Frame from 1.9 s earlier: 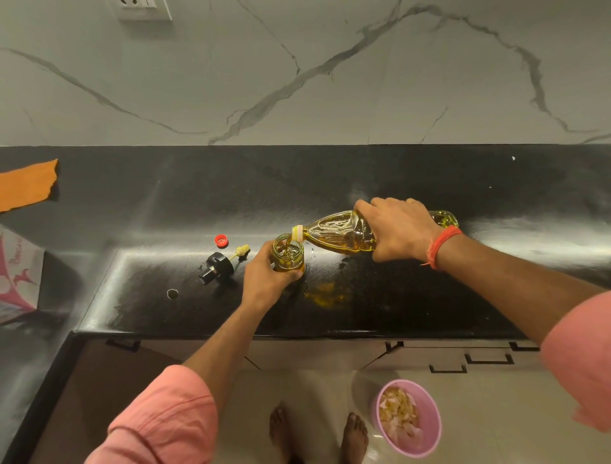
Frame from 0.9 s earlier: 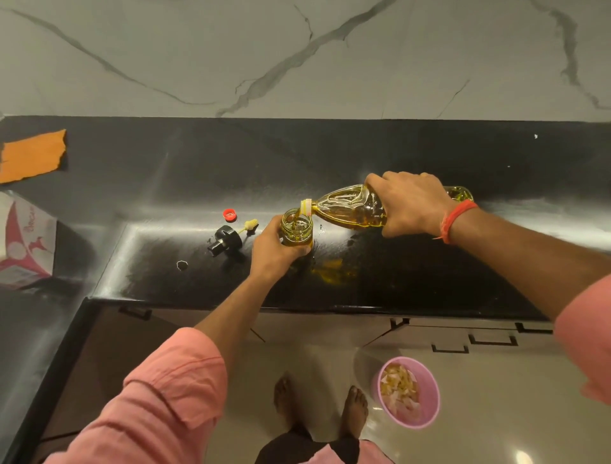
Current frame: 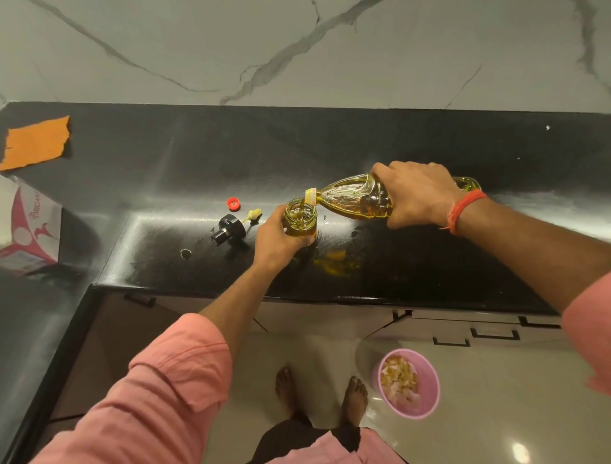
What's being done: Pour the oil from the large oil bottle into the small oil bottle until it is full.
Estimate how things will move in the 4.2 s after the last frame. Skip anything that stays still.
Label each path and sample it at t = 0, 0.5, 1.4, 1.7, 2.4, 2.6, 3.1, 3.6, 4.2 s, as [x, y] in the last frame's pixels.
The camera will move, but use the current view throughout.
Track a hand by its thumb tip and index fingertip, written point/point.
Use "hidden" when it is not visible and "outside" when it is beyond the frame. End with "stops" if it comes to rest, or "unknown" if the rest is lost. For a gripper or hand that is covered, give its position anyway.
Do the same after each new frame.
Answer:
large plastic oil bottle: [384, 195] [383, 196] [384, 195] [384, 195] [383, 196] [382, 197] [380, 198] [372, 203] [384, 188]
left hand: [314, 238]/[295, 209] [314, 238]/[296, 210] [313, 238]/[297, 210] [314, 238]/[297, 209] [313, 238]/[295, 211] [314, 238]/[296, 211] [313, 238]/[295, 211] [314, 238]/[297, 212] [281, 229]/[269, 191]
right hand: [380, 224]/[376, 175] [379, 223]/[374, 174] [378, 223]/[373, 172] [380, 222]/[375, 173] [380, 220]/[375, 173] [381, 221]/[374, 175] [380, 221]/[372, 174] [371, 230]/[367, 184] [367, 210]/[383, 172]

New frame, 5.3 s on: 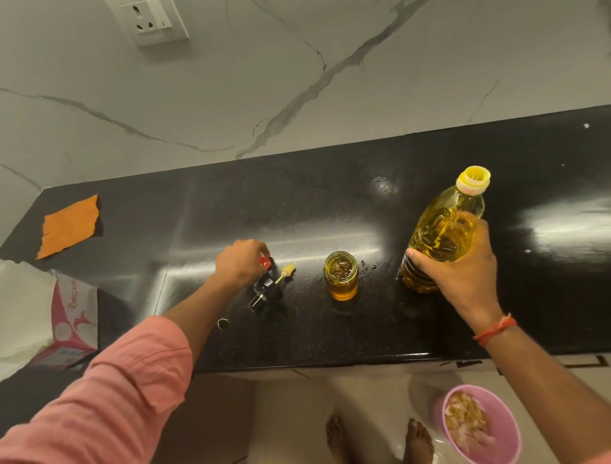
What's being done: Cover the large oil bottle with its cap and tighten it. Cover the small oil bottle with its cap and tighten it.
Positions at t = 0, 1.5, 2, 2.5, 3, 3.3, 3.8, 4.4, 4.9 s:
large plastic oil bottle: [441, 234] [440, 242] [439, 242] [436, 241] [436, 242] [447, 240] [455, 235] stops
red bottle cap: [264, 260] [482, 172] [478, 175] [482, 170] [472, 166] [486, 171] [491, 166] stops
black spray cap with tube: [268, 289] [268, 289] [268, 289] [268, 289] [268, 289] [268, 289] [268, 289] [267, 291] [260, 274]
left hand: [261, 262]/[268, 254] [485, 184]/[490, 151] [475, 180]/[500, 168] [513, 164]/[460, 161] [493, 170]/[455, 171] [388, 204]/[385, 178] [256, 309]/[241, 297] [293, 294]/[252, 270] [284, 284]/[262, 262]
right hand: [409, 254]/[453, 214] [452, 200]/[455, 189] [450, 198]/[453, 182] [449, 202]/[453, 177] [448, 200]/[449, 184] [459, 199]/[465, 192] [462, 196]/[466, 179] [477, 239]/[520, 197] [346, 311]/[367, 253]

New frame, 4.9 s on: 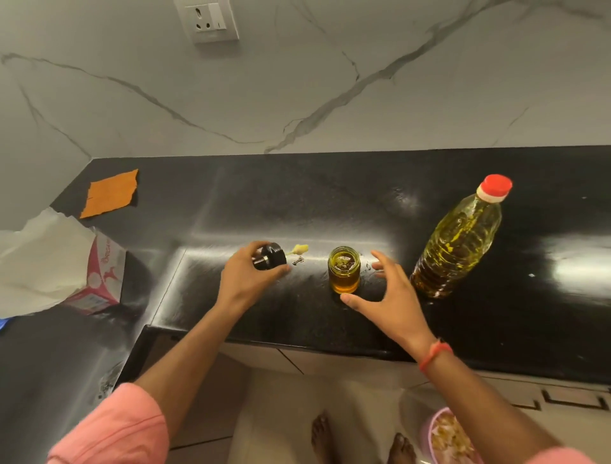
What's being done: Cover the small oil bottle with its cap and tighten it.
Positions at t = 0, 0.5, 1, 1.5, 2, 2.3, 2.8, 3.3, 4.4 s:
black spray cap with tube: [270, 255] [324, 234] [348, 252] [355, 255] [353, 260] [353, 262] [357, 256] [357, 255] [361, 259]
left hand: [290, 268]/[273, 246] [334, 256]/[329, 216] [349, 269]/[346, 237] [354, 268]/[336, 250] [345, 268]/[352, 249] [344, 267]/[357, 252] [358, 269]/[336, 246] [357, 270]/[342, 236] [361, 261]/[337, 249]
right hand: [342, 299]/[371, 251] [325, 279]/[341, 253] [327, 280]/[341, 257] [327, 279]/[341, 257] [327, 279]/[343, 258] [327, 281]/[344, 262] [326, 280]/[341, 264] stops

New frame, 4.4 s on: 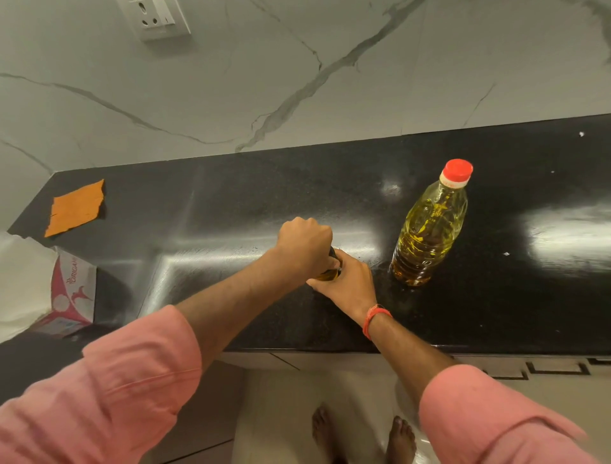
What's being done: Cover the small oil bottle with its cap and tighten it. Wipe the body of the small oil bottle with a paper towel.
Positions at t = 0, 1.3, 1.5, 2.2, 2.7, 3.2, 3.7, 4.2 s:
black spray cap with tube: [332, 256] hidden hidden hidden hidden hidden hidden [319, 255]

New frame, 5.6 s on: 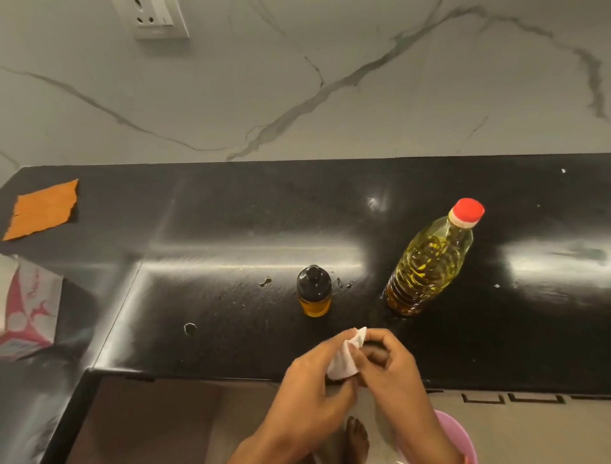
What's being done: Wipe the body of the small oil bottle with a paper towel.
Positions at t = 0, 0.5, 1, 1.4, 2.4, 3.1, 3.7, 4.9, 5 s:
small glass oil bottle: [315, 300] [315, 300] [309, 295] [292, 264] [245, 244] [225, 217] [226, 198] [252, 212] [246, 212]
black spray cap with tube: [314, 281] [314, 281] [313, 278] [284, 220] [217, 162] [198, 141] [190, 125] [230, 96] [221, 95]
white paper towel: [346, 356] [362, 338] [355, 329] [334, 251] [248, 194] [255, 251] [255, 218] [249, 148] [252, 154]
left hand: [351, 374]/[359, 327] [313, 321]/[291, 291] [330, 304]/[312, 274] [315, 276]/[308, 253] [254, 271]/[245, 178] [226, 263]/[220, 179] [247, 252]/[207, 146] [219, 150]/[257, 150] [206, 149]/[263, 157]
right hand: [345, 350]/[350, 338] [366, 344]/[363, 327] [371, 336]/[365, 317] [353, 256]/[351, 231] [259, 200]/[252, 178] [277, 251]/[262, 233] [256, 260]/[263, 196] [273, 166]/[257, 113] [269, 177]/[258, 133]

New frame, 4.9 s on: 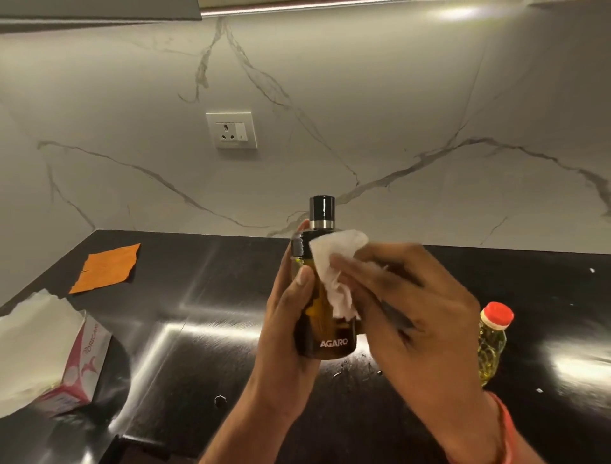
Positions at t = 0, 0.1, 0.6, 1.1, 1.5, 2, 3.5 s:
small glass oil bottle: [325, 308] [321, 308] [313, 291] [308, 305] [309, 293] [317, 276] [335, 262]
black spray cap with tube: [321, 228] [317, 229] [310, 236] [304, 233] [303, 223] [317, 206] [321, 201]
white paper towel: [337, 268] [337, 272] [309, 333] [335, 332] [329, 331] [340, 296] [370, 289]
left hand: [314, 266]/[326, 256] [310, 268]/[330, 261] [315, 286]/[338, 291] [292, 268]/[306, 244] [294, 254]/[297, 226] [302, 241]/[315, 219] [356, 257]/[360, 239]
right hand: [352, 281]/[345, 247] [348, 288]/[343, 258] [315, 341]/[312, 326] [340, 332]/[338, 320] [334, 333]/[335, 318] [348, 297]/[347, 289] [380, 310]/[363, 257]

